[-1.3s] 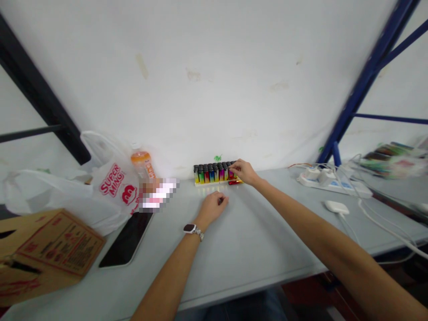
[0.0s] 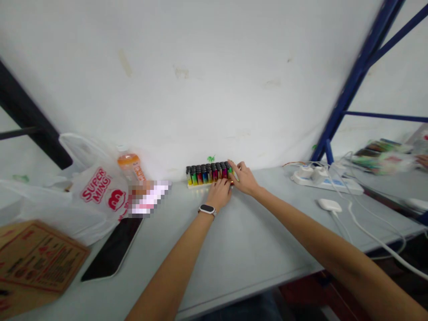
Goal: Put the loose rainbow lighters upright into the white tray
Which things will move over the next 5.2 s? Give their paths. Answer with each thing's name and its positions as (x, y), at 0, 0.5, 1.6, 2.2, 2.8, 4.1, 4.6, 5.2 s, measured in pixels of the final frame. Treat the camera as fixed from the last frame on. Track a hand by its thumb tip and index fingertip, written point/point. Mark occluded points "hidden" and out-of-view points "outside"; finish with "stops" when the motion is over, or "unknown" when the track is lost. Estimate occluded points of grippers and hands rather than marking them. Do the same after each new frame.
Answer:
magenta rainbow lighter: (225, 172) (225, 172) (225, 172) (225, 172) (225, 172) (225, 172) (218, 174) (212, 176)
red rainbow lighter: (231, 184) (234, 188) (228, 184) (234, 185) (237, 171) (233, 168) (226, 169) (221, 172)
tray of rainbow lighters: (221, 172) (221, 172) (221, 172) (221, 172) (221, 172) (223, 172) (216, 173) (210, 175)
tray of rainbow lighters: (198, 177) (198, 177) (198, 177) (198, 177) (198, 177) (200, 174) (193, 175) (186, 176)
left hand: (230, 189)/(232, 184) (227, 192)/(230, 190) (219, 196)/(221, 198) (223, 202)/(225, 205) (224, 202)/(224, 207) (218, 180)/(206, 165) (209, 180)/(200, 167) (201, 179)/(191, 166)
right hand: (231, 174)/(229, 163) (241, 183)/(239, 180) (225, 181)/(226, 192) (228, 180)/(227, 186) (236, 171)/(235, 169) (219, 175)/(230, 161) (213, 179)/(223, 162) (210, 185)/(223, 164)

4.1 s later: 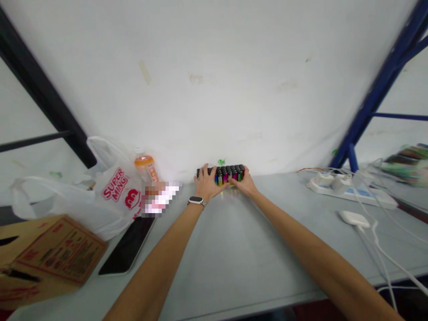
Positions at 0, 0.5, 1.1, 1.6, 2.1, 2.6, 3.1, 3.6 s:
magenta rainbow lighter: (235, 176) (228, 177) (222, 179) (221, 179) (221, 179) (221, 179) (229, 188) hidden
red rainbow lighter: (243, 172) (236, 173) (231, 176) (232, 176) (232, 176) (232, 176) (241, 186) (241, 186)
tray of rainbow lighters: (233, 176) (226, 176) (220, 178) (221, 179) (221, 179) (221, 179) (231, 187) (232, 193)
tray of rainbow lighters: (209, 177) (203, 178) (196, 178) stops
left hand: (228, 183)/(216, 168) (219, 183)/(210, 170) (210, 182)/(201, 168) (215, 199)/(213, 214) (217, 201)/(215, 214) (221, 203)/(214, 219) (238, 197)/(232, 180) (246, 192)/(243, 180)
right hand: (229, 178)/(241, 164) (222, 182)/(233, 165) (220, 188)/(233, 168) (228, 193)/(231, 180) (230, 195)/(231, 186) (229, 193)/(233, 187) (241, 202)/(241, 199) (243, 207)/(243, 203)

